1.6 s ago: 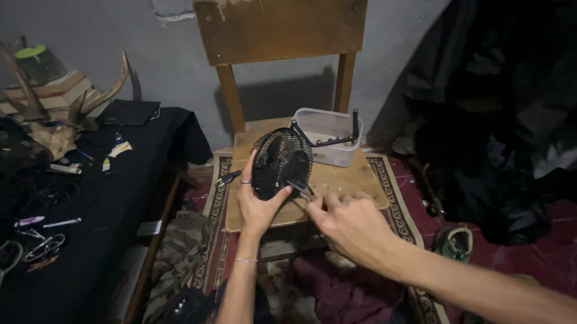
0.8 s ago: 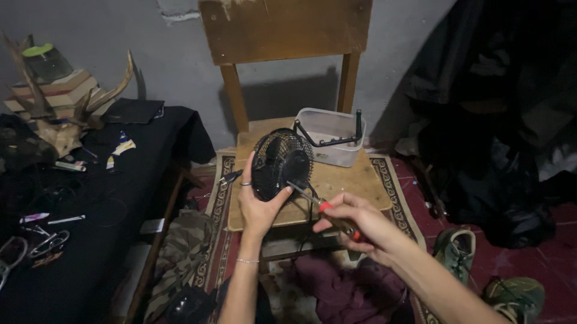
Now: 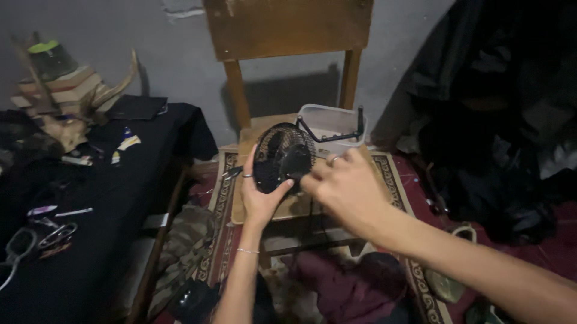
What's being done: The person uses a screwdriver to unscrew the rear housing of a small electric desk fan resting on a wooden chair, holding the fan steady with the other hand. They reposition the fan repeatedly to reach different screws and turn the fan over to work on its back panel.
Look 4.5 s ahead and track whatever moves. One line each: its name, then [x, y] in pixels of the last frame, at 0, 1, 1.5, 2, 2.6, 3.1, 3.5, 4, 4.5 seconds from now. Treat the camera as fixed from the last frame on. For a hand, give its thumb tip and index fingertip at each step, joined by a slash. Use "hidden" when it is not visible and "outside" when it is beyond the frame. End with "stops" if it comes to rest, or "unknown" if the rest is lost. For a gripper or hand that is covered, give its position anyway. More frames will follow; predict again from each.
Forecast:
small black desk fan: [284, 159] [283, 157] [285, 160] [286, 159] [285, 159] [285, 160] [284, 159] [277, 161] [292, 175]
red-handled screwdriver: [311, 184] [311, 186] [325, 193] [327, 201] [314, 185] [324, 199] [323, 194] [313, 163] [286, 129]
left hand: [293, 182]/[257, 146] [291, 182]/[256, 146] [294, 183]/[258, 147] [294, 184]/[259, 145] [293, 182]/[257, 146] [294, 183]/[258, 146] [293, 182]/[257, 146] [284, 176]/[251, 153] [288, 179]/[262, 167]
right hand: [321, 193]/[313, 184] [327, 207]/[318, 195] [333, 198]/[345, 195] [329, 197]/[331, 202] [341, 212]/[327, 188] [333, 196]/[331, 200] [333, 206]/[325, 195] [303, 167]/[307, 152] [273, 133]/[271, 97]

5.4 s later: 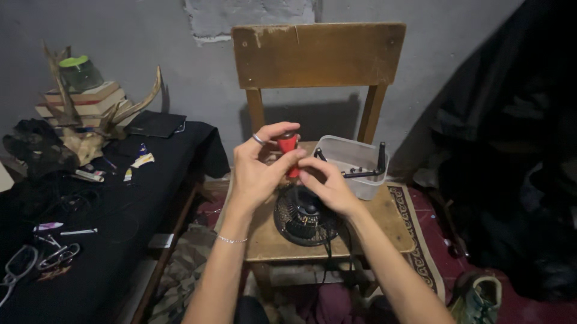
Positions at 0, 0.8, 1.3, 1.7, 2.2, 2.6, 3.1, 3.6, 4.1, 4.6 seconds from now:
red-handled screwdriver: [292, 168] [293, 170] [294, 168] [292, 167] [288, 169] [288, 170] [284, 170] [285, 173] [282, 178] [258, 176]
left hand: [303, 152]/[297, 126] [293, 146]/[299, 127] [294, 148]/[298, 124] [293, 148]/[297, 121] [287, 148]/[287, 120] [285, 155]/[284, 122] [291, 151]/[262, 127] [289, 155]/[285, 123] [283, 165]/[268, 143] [246, 158]/[224, 151]
right hand: [301, 174]/[296, 168] [295, 188]/[296, 185] [297, 188]/[294, 185] [296, 189]/[295, 184] [295, 191]/[290, 185] [293, 193]/[292, 188] [302, 214]/[302, 196] [301, 210]/[304, 200] [301, 207]/[305, 201] [301, 192]/[302, 186]

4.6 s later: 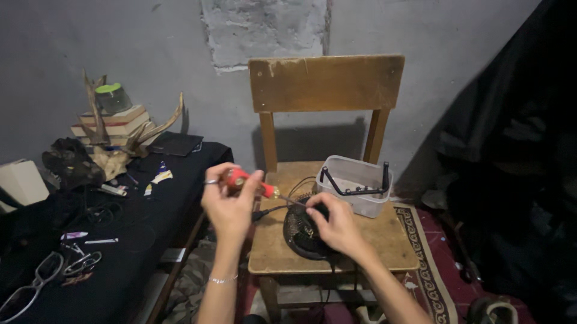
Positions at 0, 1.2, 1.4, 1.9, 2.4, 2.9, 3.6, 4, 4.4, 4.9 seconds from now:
red-handled screwdriver: [269, 192] [269, 260] [272, 261] [258, 269] [259, 269] [301, 183] [320, 197] stops
tiny screw: hidden [337, 243] [338, 243] [374, 175] hidden hidden hidden hidden hidden hidden
left hand: [258, 175]/[238, 168] [239, 264]/[241, 259] [241, 264]/[243, 259] [226, 273]/[223, 265] [226, 267]/[219, 259] [291, 173]/[271, 149] [324, 184]/[316, 154] stops
right hand: [309, 209]/[310, 203] [349, 248]/[347, 242] [353, 249]/[347, 238] [376, 179]/[378, 173] [371, 196]/[368, 187] [320, 237]/[337, 220] [310, 248]/[319, 240] stops

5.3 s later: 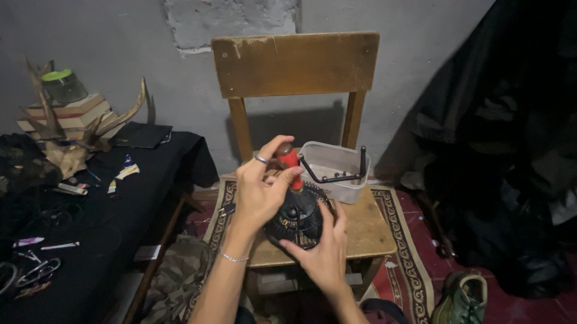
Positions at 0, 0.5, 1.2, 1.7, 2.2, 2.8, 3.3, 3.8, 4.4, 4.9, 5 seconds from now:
red-handled screwdriver: [296, 184] [293, 184] [300, 184] [306, 184] [298, 182] [301, 183] [298, 169] [307, 171] [305, 164] [303, 183] [300, 183]
left hand: [301, 167]/[289, 135] [297, 167]/[287, 137] [309, 177]/[300, 139] [311, 163]/[313, 137] [306, 163]/[291, 142] [307, 147]/[303, 151] [314, 139]/[312, 154] [295, 142]/[313, 147] [294, 149]/[302, 146] [303, 161]/[309, 145] [303, 160]/[304, 142]

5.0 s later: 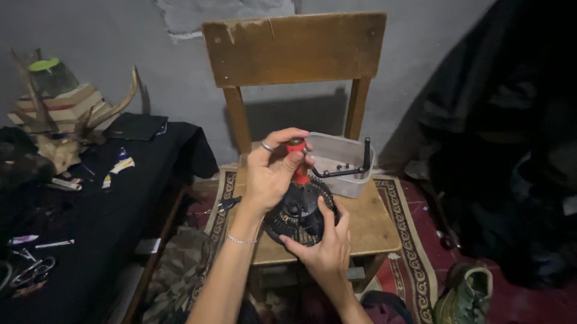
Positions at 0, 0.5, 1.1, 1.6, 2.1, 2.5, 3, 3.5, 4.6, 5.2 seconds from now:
red-handled screwdriver: [300, 177] [286, 179] [309, 181] [305, 172] [308, 179] [313, 174] [296, 168] [311, 169] [308, 169] [299, 172]
left hand: [302, 153]/[304, 134] [295, 147]/[270, 138] [314, 156]/[315, 136] [322, 150]/[312, 126] [317, 156]/[324, 138] [316, 144]/[328, 132] [303, 149]/[293, 122] [321, 146]/[314, 125] [317, 156]/[306, 129] [297, 151]/[308, 128]

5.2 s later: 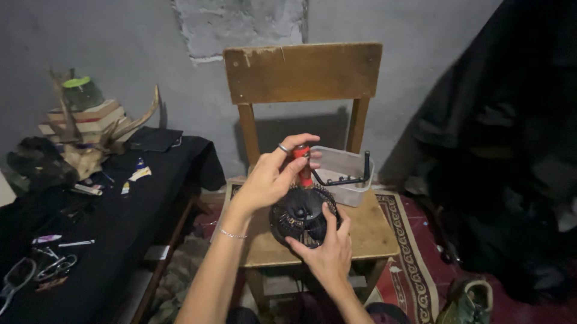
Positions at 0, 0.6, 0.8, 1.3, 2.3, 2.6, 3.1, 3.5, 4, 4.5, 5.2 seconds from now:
red-handled screwdriver: [305, 179] [296, 169] [303, 175] [313, 175] [306, 179] [302, 177] [314, 176] [316, 173] [309, 177] [317, 176] [307, 169]
left hand: [304, 160]/[314, 140] [311, 149]/[297, 132] [294, 151]/[302, 130] [332, 161]/[320, 137] [322, 160]/[300, 132] [304, 159]/[290, 134] [326, 165]/[312, 137] [333, 163]/[325, 133] [320, 159]/[305, 136] [318, 160]/[319, 131] [331, 158]/[303, 133]

